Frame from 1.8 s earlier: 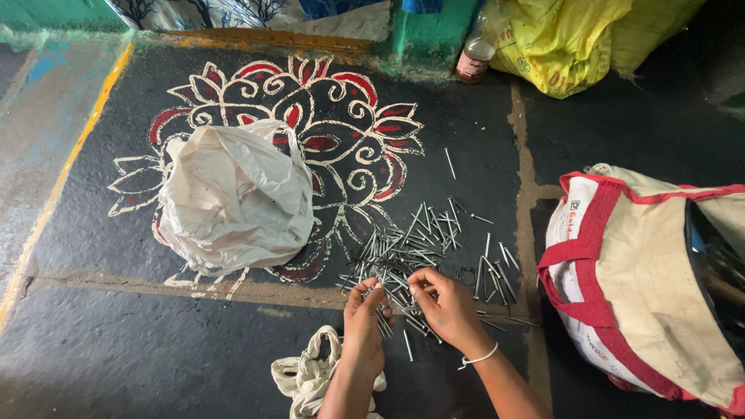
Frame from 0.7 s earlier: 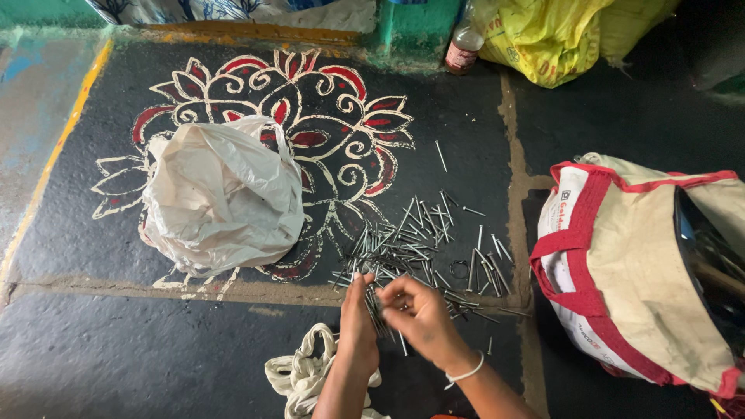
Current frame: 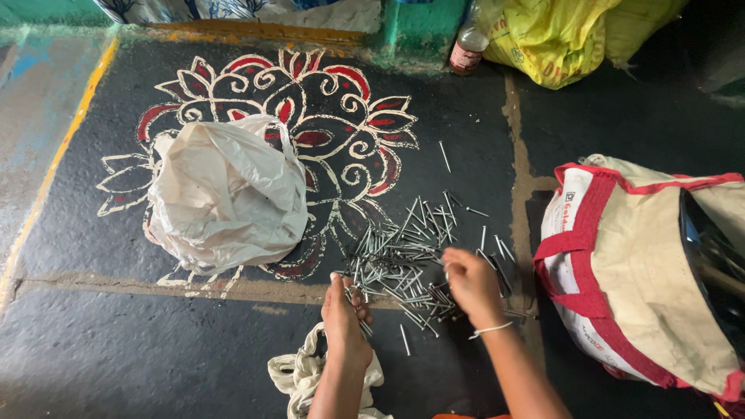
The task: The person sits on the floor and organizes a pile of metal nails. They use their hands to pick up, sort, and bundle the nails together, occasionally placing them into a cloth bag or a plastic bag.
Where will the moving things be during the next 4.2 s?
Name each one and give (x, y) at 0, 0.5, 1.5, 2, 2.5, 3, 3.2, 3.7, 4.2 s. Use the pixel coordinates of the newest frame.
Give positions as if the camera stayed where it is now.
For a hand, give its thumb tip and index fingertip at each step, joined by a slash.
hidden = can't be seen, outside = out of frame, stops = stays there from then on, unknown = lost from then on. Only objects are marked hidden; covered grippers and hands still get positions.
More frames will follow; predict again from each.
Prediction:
bundle of metal nails: (357, 312) (360, 303) (363, 301) (375, 309) (360, 300) (359, 303) (362, 308) (360, 309) (340, 296)
left hand: (334, 275)/(351, 284) (349, 275)/(359, 280) (355, 275)/(363, 282) (358, 279)/(371, 278) (343, 277)/(359, 281) (340, 276)/(358, 280) (343, 277)/(354, 281) (338, 276)/(357, 280) (314, 270)/(341, 280)
right hand: (448, 264)/(444, 251) (414, 288)/(396, 266) (418, 280)/(413, 260) (405, 283)/(398, 276) (425, 276)/(416, 248) (435, 272)/(437, 274) (450, 258)/(454, 263) (385, 327)/(393, 320) (434, 189)/(438, 167)

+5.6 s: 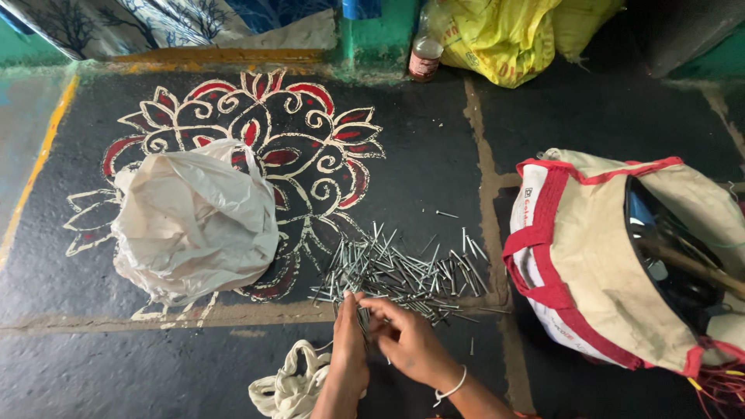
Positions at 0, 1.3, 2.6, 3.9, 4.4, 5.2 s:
bundle of metal nails: (362, 319) (354, 324) (348, 315) (345, 318) (343, 326) (336, 323)
left hand: (347, 296)/(358, 297) (338, 293)/(358, 294) (335, 292)/(353, 303) (324, 291)/(349, 300) (313, 293)/(339, 295) (305, 293)/(335, 295)
right hand: (381, 335)/(364, 305) (422, 282)/(421, 278) (411, 283)/(417, 278) (422, 277)/(427, 273) (426, 279)/(430, 280) (374, 312)/(370, 302)

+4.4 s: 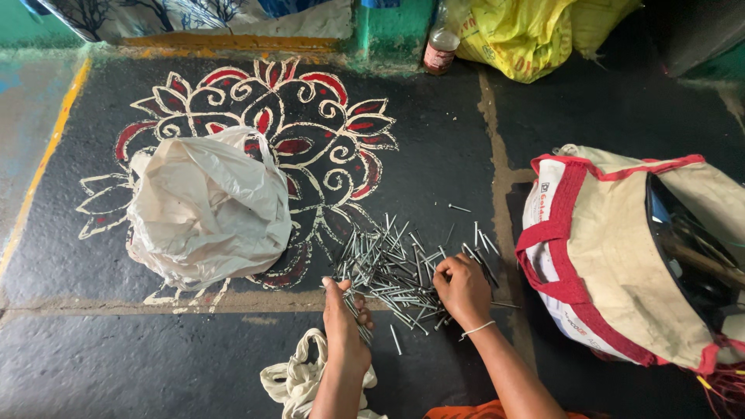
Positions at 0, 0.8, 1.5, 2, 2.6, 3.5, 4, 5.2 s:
bundle of metal nails: (355, 315) (349, 312) (340, 311) (328, 309) (326, 311) (354, 310) (382, 321) (353, 314)
pile of loose metal nails: (400, 272) (400, 272) (400, 272) (404, 274) (404, 280) (415, 267) stops
left hand: (326, 281)/(351, 284) (318, 281)/(347, 285) (302, 282)/(337, 283) (285, 285)/(321, 279) (283, 286)/(320, 280) (325, 277)/(351, 278) (358, 284)/(387, 291) (335, 287)/(346, 279)
right hand: (438, 272)/(442, 273) (386, 302)/(381, 293) (414, 296)/(405, 297) (365, 296)/(357, 268) (445, 314)/(436, 287) (421, 262)/(423, 260) (386, 298)/(376, 291) (439, 271)/(439, 266)

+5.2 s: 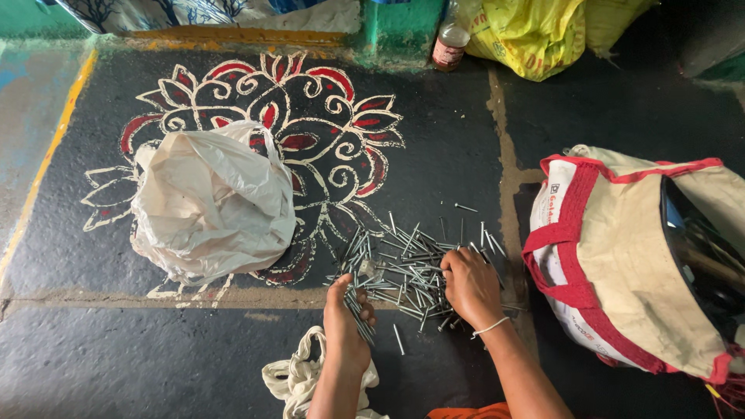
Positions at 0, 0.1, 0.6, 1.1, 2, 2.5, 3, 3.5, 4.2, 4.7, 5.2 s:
bundle of metal nails: (357, 312) (360, 311) (358, 304) (349, 310) (342, 308) (331, 305) (374, 316) (385, 318) (362, 311) stops
left hand: (340, 284)/(351, 277) (339, 281)/(353, 279) (337, 280)/(355, 282) (323, 272)/(349, 276) (309, 275)/(340, 280) (297, 278)/(328, 279) (352, 284)/(373, 289) (357, 280)/(394, 297) (330, 277)/(369, 287) (332, 276)/(370, 286) (341, 285)/(360, 279)
right hand: (445, 271)/(446, 266) (440, 270)/(441, 266) (372, 335)/(370, 326) (369, 351)/(374, 333) (384, 324)/(395, 312) (425, 280)/(427, 280) (406, 294)/(404, 293) (403, 286)/(404, 277) (416, 271)/(410, 253) (437, 272)/(420, 262) (422, 266)/(425, 264)

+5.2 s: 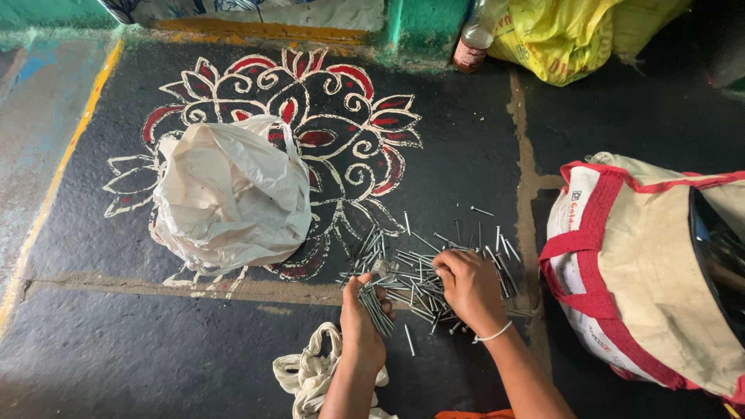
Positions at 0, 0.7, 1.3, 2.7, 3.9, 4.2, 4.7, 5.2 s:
bundle of metal nails: (374, 308) (368, 308) (370, 311) (352, 306) (357, 311) (357, 311) (362, 308) (365, 308)
left hand: (353, 282)/(372, 277) (338, 274)/(364, 283) (342, 276)/(370, 282) (319, 270)/(340, 273) (338, 268)/(347, 279) (338, 269)/(346, 279) (343, 269)/(349, 279) (340, 272)/(354, 276)
right hand: (435, 266)/(438, 265) (415, 279)/(414, 274) (445, 268)/(440, 266) (378, 329)/(378, 322) (404, 302)/(395, 282) (407, 299)/(400, 282) (408, 289)/(408, 284) (406, 293)/(410, 294)

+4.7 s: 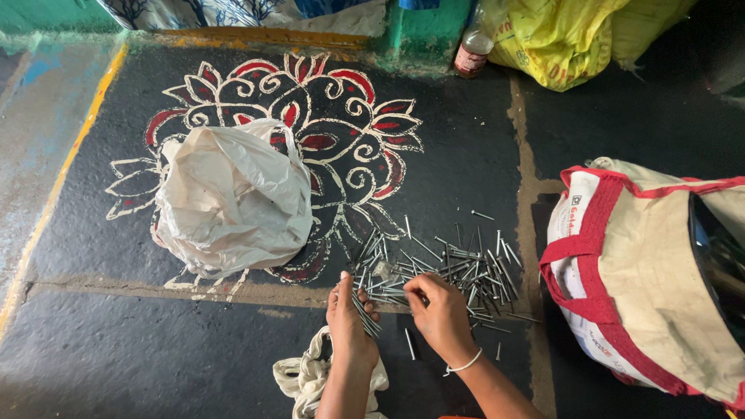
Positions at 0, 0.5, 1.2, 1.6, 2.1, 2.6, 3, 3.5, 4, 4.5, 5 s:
bundle of metal nails: (363, 313) (366, 313) (354, 310) (360, 314) (365, 315) (369, 314) (367, 306) (364, 311) (365, 314) (383, 321) (381, 314)
left hand: (344, 274)/(350, 285) (341, 277)/(355, 281) (327, 274)/(350, 280) (337, 276)/(355, 282) (343, 278)/(360, 282) (347, 278)/(363, 282) (344, 280)/(366, 283) (336, 275)/(361, 287) (340, 277)/(361, 286) (359, 281)/(379, 288) (356, 284)/(389, 286)
right hand: (409, 295)/(409, 289) (407, 298)/(411, 299) (421, 281)/(425, 256) (432, 275)/(437, 264) (434, 281)/(421, 265) (427, 272)/(427, 266) (371, 328)/(373, 321) (426, 285)/(429, 276) (435, 269)/(435, 266) (403, 303)/(393, 300) (385, 313)/(379, 290)

